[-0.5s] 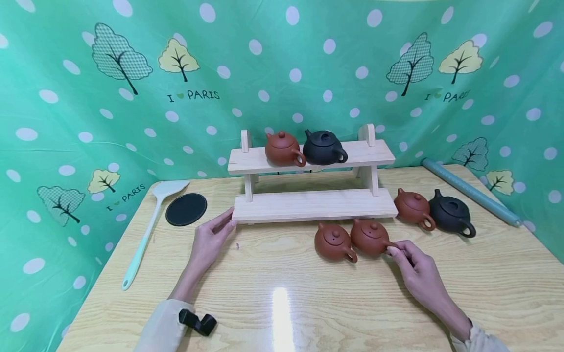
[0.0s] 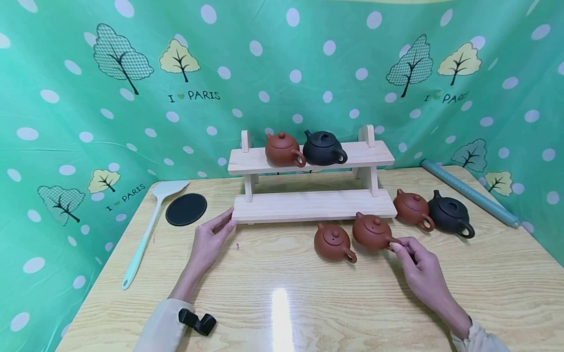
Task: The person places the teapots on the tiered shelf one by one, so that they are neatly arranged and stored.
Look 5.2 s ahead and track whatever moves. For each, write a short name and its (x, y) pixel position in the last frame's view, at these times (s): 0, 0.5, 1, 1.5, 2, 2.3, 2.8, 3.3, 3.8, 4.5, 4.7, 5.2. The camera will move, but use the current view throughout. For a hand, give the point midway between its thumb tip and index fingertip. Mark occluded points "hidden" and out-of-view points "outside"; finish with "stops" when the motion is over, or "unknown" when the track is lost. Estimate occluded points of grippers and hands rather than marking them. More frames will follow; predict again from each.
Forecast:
red-brown clay teapot: (373, 232) (374, 226) (373, 221) (373, 213) (374, 203) (374, 199) (375, 188) (376, 176) (373, 168) (372, 157) (371, 155) (367, 151)
right hand: (392, 249) (394, 245) (394, 238) (393, 228) (395, 219) (395, 213) (395, 201) (396, 190) (393, 181) (390, 168) (389, 166) (382, 160)

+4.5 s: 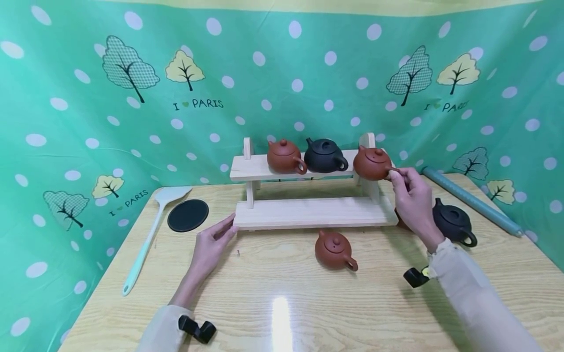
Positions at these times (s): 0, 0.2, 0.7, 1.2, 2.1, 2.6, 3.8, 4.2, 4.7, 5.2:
red-brown clay teapot: (373, 163) (372, 162) (368, 158) (365, 157) (363, 155) stops
right hand: (391, 175) (390, 173) (383, 167) (382, 165) (378, 163) (376, 164) (380, 163) (386, 178) (379, 207) (369, 231)

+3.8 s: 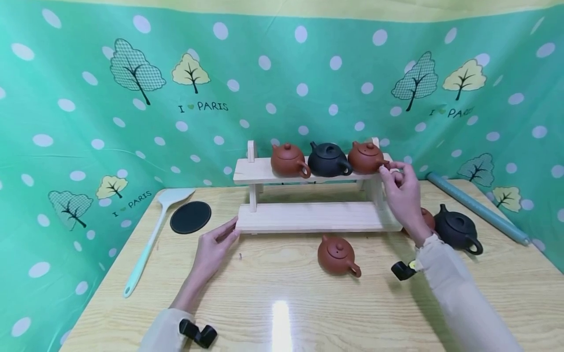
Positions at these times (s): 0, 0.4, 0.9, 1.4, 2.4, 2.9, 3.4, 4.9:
right hand: (385, 167) (391, 182) (384, 212) (373, 236) (359, 266) (353, 272) stops

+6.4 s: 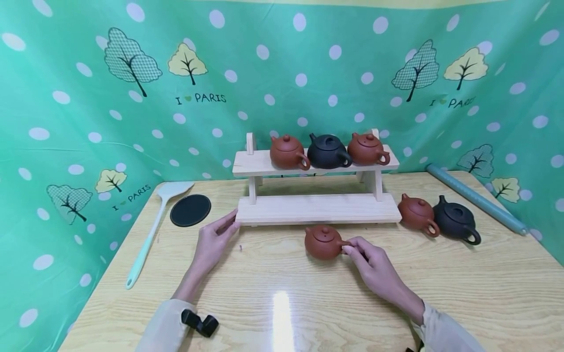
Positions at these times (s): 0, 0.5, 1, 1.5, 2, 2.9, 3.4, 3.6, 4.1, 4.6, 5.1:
red-brown clay teapot: (323, 242) (319, 236) (312, 232) (307, 227) (302, 220) (296, 210) (294, 207) (293, 205) stops
right hand: (342, 251) (338, 247) (331, 241) (326, 236) (319, 230) (310, 219) (306, 216) (304, 216) (299, 217) stops

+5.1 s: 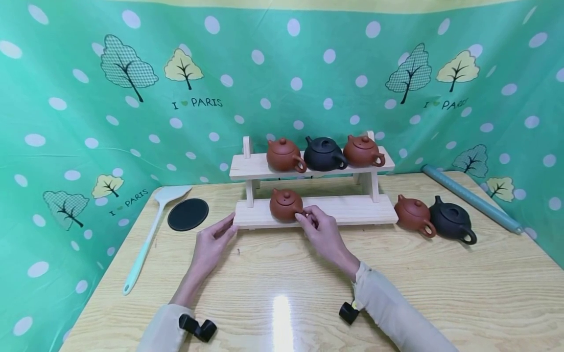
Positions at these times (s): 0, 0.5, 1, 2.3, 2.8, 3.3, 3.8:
right hand: (294, 218) (305, 216) (327, 218) (390, 223) (411, 224) (427, 225) (433, 225)

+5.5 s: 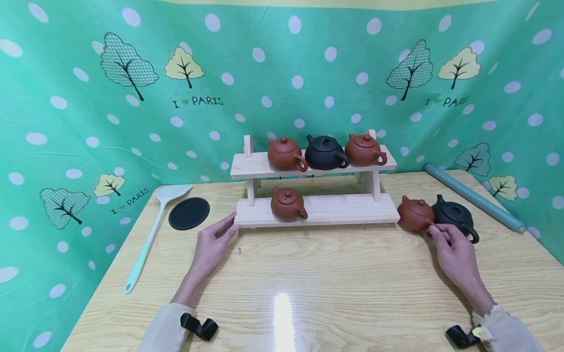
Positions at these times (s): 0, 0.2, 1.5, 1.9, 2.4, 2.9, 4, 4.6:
red-brown clay teapot: (416, 215) (416, 215) (412, 208) (405, 208) (397, 208) (385, 207) (352, 205) (340, 204)
right hand: (432, 229) (433, 228) (431, 225) (425, 225) (416, 224) (403, 223) (369, 219) (356, 217)

